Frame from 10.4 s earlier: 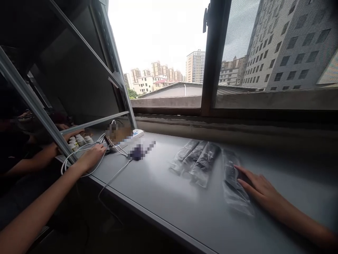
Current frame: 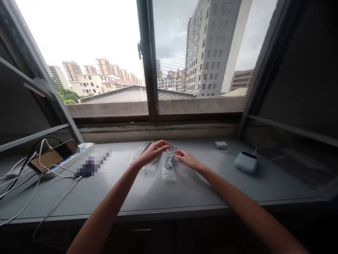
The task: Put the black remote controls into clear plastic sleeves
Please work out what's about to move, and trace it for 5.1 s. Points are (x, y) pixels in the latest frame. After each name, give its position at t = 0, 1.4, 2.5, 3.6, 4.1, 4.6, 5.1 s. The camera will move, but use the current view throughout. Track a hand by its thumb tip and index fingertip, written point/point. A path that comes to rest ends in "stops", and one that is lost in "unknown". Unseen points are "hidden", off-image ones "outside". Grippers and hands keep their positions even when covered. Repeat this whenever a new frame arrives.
black remote control: (169, 161) (172, 145) (167, 139) (171, 140) (172, 140) (173, 142) (174, 141)
clear plastic sleeve: (169, 164) (171, 144) (169, 140) (173, 141) stops
right hand: (179, 168)/(177, 169) (187, 141)/(184, 141) (190, 139)/(187, 140) (186, 145)/(185, 145) (188, 144)/(187, 146) (185, 144)/(186, 148) (185, 144)/(186, 145)

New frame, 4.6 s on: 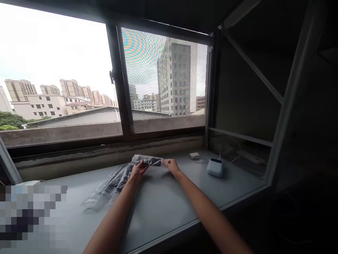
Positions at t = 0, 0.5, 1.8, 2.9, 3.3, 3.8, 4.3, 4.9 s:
black remote control: (148, 161) (150, 160) (153, 162) (155, 170) (162, 155) (170, 162) (168, 164) (164, 170)
clear plastic sleeve: (148, 161) (149, 160) (143, 159) (133, 160) (135, 162) (145, 168) (156, 174) (152, 179)
left hand: (143, 161)/(140, 159) (137, 161)/(141, 159) (137, 157)/(142, 157) (128, 162)/(134, 157) (133, 161)/(135, 156) unknown
right hand: (162, 161)/(163, 165) (161, 162)/(162, 162) (161, 160)/(164, 160) (164, 178)/(165, 173) (173, 166)/(166, 162) (167, 160)/(167, 159) (165, 166)/(164, 159) (162, 167)/(161, 161)

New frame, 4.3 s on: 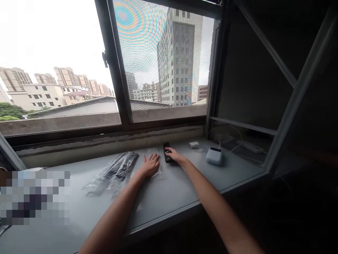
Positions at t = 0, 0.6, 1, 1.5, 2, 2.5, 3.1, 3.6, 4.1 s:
black remote control: (167, 152) (163, 158) stops
left hand: (158, 162)/(161, 158) (160, 175)/(154, 171) (153, 177)/(154, 177) (143, 184)/(145, 183) outside outside outside/(1, 157) outside/(9, 176) (33, 145)/(35, 139)
right hand: (165, 154)/(163, 148) (161, 156)/(161, 150) (162, 175)/(160, 172) (162, 179)/(161, 183) (165, 183)/(159, 184) (166, 183)/(159, 181) (166, 180)/(161, 176) (166, 182)/(161, 177) (165, 156)/(166, 152)

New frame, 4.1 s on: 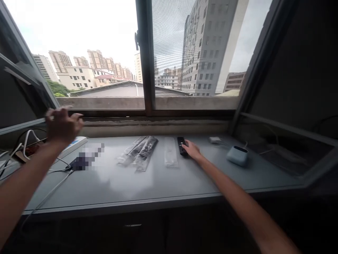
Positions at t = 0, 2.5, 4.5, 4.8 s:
black remote control: (146, 151) (161, 141) (199, 135) (194, 140)
clear plastic sleeve: (145, 155) (159, 142) hidden (157, 152)
left hand: (82, 118)/(82, 114) (157, 135)/(160, 136) unknown
right hand: (183, 145)/(184, 141) (173, 144)/(170, 143) (210, 125)/(208, 128) (192, 134)/(193, 135)

